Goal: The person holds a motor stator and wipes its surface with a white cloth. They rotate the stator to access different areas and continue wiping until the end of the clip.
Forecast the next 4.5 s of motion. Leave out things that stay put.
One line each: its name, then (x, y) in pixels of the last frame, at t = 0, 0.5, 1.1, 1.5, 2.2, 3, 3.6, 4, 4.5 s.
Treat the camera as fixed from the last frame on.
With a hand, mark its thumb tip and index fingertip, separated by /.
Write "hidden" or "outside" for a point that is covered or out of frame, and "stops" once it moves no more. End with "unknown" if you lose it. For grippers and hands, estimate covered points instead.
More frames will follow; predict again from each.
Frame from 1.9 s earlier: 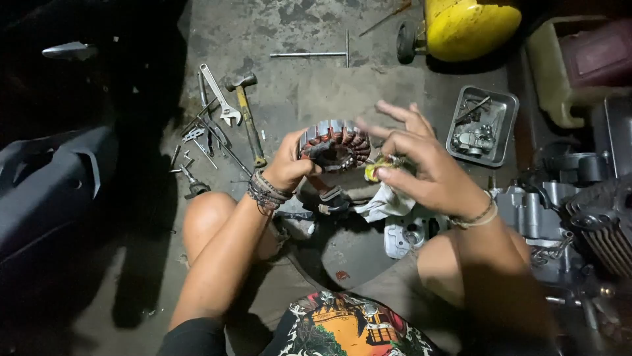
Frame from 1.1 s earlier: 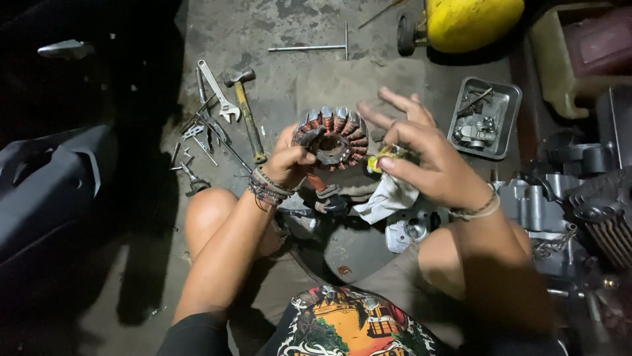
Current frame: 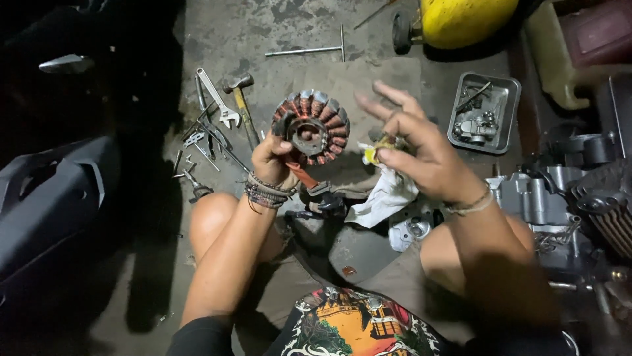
copper-wound motor stator: (310, 129) (307, 118) (311, 106) (308, 103) (317, 100) (310, 99) (318, 97) stops
small yellow squeeze tube: (375, 153) (349, 157) (351, 145) (342, 149) (355, 136) (347, 150) (364, 138) (366, 131) (367, 133)
left hand: (291, 145)/(316, 104) (284, 134)/(279, 147) (284, 124)/(295, 113) (284, 121)/(297, 106) (304, 122)/(303, 110) (298, 122)/(298, 112) (302, 127)/(301, 111) (309, 125)/(308, 114) (306, 124)/(303, 112)
right hand: (378, 152)/(389, 153) (351, 156)/(364, 157) (351, 143)/(352, 142) (341, 150)/(344, 149) (356, 138)/(358, 142) (347, 151)/(350, 154) (373, 143)/(371, 143) (371, 136)/(369, 135) (374, 137)/(372, 137)

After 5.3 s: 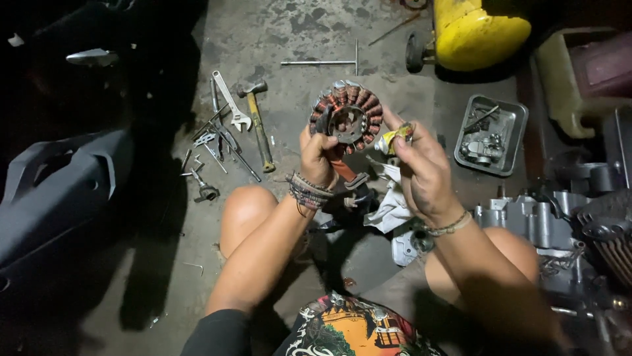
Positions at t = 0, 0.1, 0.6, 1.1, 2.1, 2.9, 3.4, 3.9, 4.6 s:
copper-wound motor stator: (347, 117) (346, 117) (352, 120) (345, 116) (357, 128) (358, 137) (360, 135) (368, 141) (369, 144)
small yellow squeeze tube: (391, 140) (392, 143) (394, 138) (392, 151) (385, 144) (376, 160) (366, 170) (374, 183) (368, 184)
left hand: (335, 134)/(335, 121) (332, 137)/(331, 123) (339, 140)/(341, 120) (330, 144)/(334, 117) (357, 154)/(356, 136) (359, 159)/(353, 144) (355, 157)/(351, 145) (365, 162)/(361, 145) (375, 163)/(369, 149)
right hand: (397, 145)/(397, 147) (397, 143)/(396, 146) (396, 140)/(395, 141) (395, 151)/(394, 154) (384, 147)/(391, 150) (374, 162)/(386, 158) (361, 173)/(375, 169) (365, 187)/(377, 181) (360, 188)/(369, 179)

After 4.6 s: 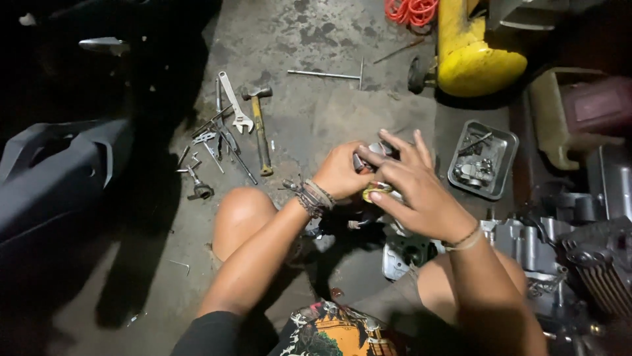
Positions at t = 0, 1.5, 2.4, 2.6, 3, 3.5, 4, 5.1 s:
copper-wound motor stator: (372, 156) (327, 144) (328, 131) (333, 132) (337, 134) (340, 133) (346, 137) (341, 130)
small yellow squeeze tube: (373, 194) (376, 178) (368, 174) (374, 164) (382, 158) (390, 161) (388, 162) (376, 158)
left hand: (377, 175)/(372, 162) (309, 156)/(316, 144) (316, 143)/(326, 130) (318, 141)/(322, 123) (313, 160)/(306, 148) (326, 152)/(329, 151) (330, 151)/(327, 142) (329, 143)/(323, 134)
right hand: (365, 197)/(375, 190) (378, 183)/(379, 181) (369, 176)/(367, 181) (381, 166)/(384, 168) (389, 162)/(392, 164) (396, 161)/(399, 165) (391, 163)/(385, 164) (380, 158)/(383, 161)

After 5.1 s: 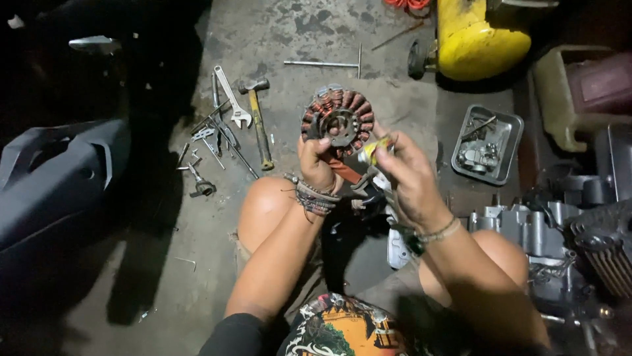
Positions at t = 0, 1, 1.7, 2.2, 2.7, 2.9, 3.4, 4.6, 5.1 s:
copper-wound motor stator: (338, 122) (313, 116) (322, 120) (330, 127) (338, 141) (349, 155) (369, 172) (361, 160) (364, 163)
small yellow squeeze tube: (373, 149) (440, 106) (418, 135) (414, 143) stops
white cloth: (388, 197) (388, 197) (388, 197) (388, 197) (403, 186) (413, 185) (403, 199) (472, 197) (442, 212)
left hand: (326, 135)/(320, 126) (297, 129)/(302, 120) (309, 129)/(316, 121) (321, 129)/(325, 124) (328, 155)/(330, 143) (341, 166)/(346, 154) (361, 191)/(365, 168) (350, 176)/(348, 141) (356, 173)/(360, 151)
right hand: (377, 149)/(381, 152) (446, 111)/(446, 109) (417, 137)/(422, 136) (419, 144)/(429, 131) (400, 169)/(401, 167) (435, 163)/(432, 166) (388, 184)/(412, 161) (496, 185)/(515, 186) (436, 207)/(438, 205)

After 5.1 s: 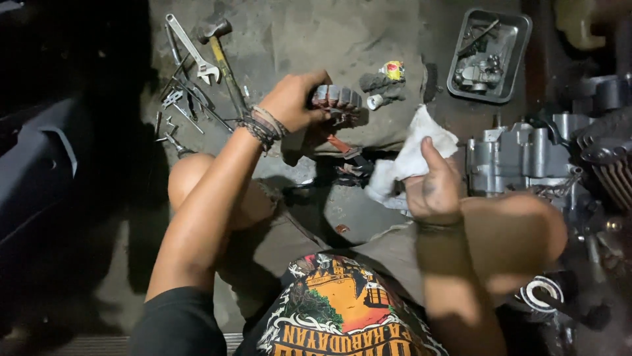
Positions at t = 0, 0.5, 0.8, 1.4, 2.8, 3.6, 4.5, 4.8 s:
copper-wound motor stator: (337, 104) (324, 100) (322, 102) (324, 99) (324, 99) (328, 101) stops
white cloth: (419, 150) (389, 135) (388, 128) (384, 124) (369, 110) (371, 99) (372, 105) (374, 105)
left hand: (329, 117)/(330, 90) (319, 116)/(317, 92) (315, 116)/(314, 94) (318, 117)/(320, 92) (319, 111)/(323, 85) (325, 116)/(323, 95) stops
right hand: (422, 143)/(425, 140) (406, 127)/(405, 127) (406, 118)/(407, 116) (403, 124)/(400, 121) (376, 122)/(367, 122) (366, 116)/(357, 135) (364, 114)/(350, 133) (364, 113)/(349, 133)

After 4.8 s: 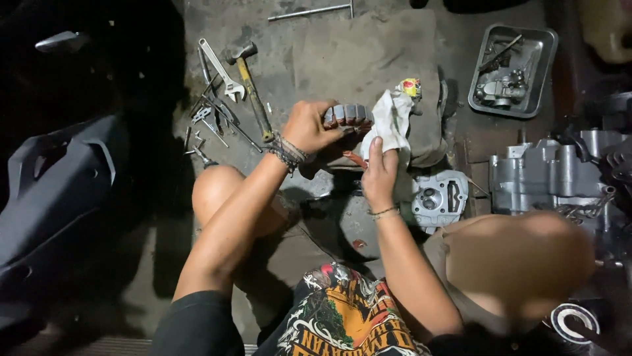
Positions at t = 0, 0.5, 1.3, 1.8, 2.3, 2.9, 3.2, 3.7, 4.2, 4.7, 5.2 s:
white cloth: (390, 122) (387, 113) (389, 127) (398, 137) (401, 131) (388, 126) (384, 124) (386, 108) (382, 120) (380, 111) (383, 118)
right hand: (380, 130)/(365, 148) (376, 129)/(368, 130) (388, 134)/(368, 139) (426, 129)/(410, 119) (422, 124)/(424, 115) (401, 125)/(384, 126) (376, 140)/(362, 155) (375, 123)/(364, 135) (381, 137)/(368, 137) (382, 118)/(369, 116) (381, 128)/(369, 123)

